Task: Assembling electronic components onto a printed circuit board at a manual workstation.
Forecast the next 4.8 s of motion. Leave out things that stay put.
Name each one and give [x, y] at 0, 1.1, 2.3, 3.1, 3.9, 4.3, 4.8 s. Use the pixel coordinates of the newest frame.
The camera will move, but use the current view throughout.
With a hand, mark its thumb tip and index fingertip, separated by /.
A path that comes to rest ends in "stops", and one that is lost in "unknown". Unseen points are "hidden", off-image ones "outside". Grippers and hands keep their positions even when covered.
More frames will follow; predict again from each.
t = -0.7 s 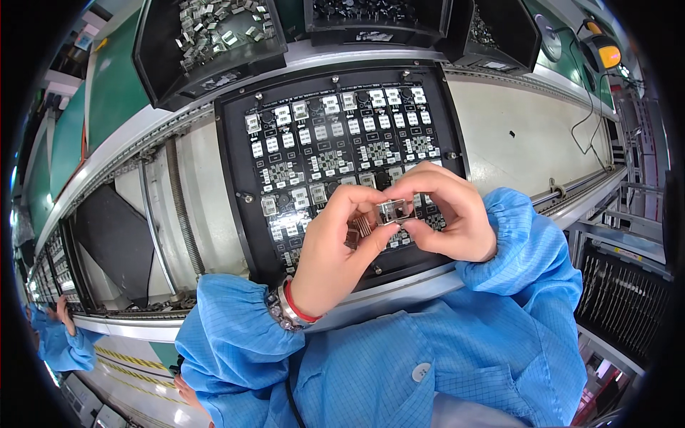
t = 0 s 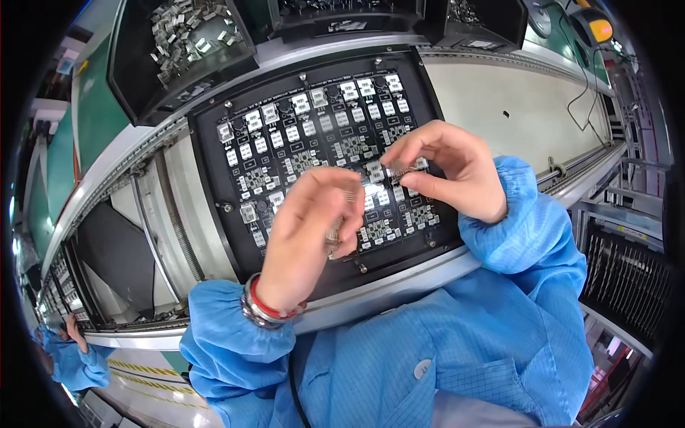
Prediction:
small silver USB connector: [399, 168] [409, 135] [361, 85] [358, 86] [345, 86] stops
small silver USB connector: hidden hidden hidden hidden [362, 180] [400, 153] [394, 163]
bunch of silver USB connectors: [337, 227] hidden [200, 193] [217, 199] [285, 204] stops
left hand: [343, 194]/[359, 179] [169, 182]/[178, 186] [188, 175]/[200, 181] [204, 171]/[216, 171] [291, 178]/[317, 169] [284, 178]/[311, 170] [285, 170]/[310, 170]
right hand: [407, 182]/[405, 161] [418, 147]/[399, 120] [369, 90]/[347, 70] [364, 91]/[341, 69] [349, 174]/[328, 157] [391, 150]/[372, 136] [392, 162]/[380, 149]

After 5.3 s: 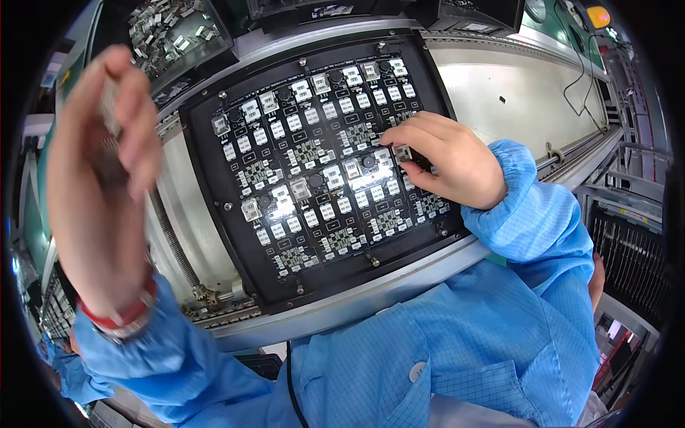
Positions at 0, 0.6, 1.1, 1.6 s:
left hand: [102, 76]/[147, 54] outside [204, 2]/outside [111, 107]/[122, 58]
right hand: [410, 161]/[388, 139] [405, 166]/[385, 141] [405, 169]/[394, 143] [432, 111]/[430, 87]

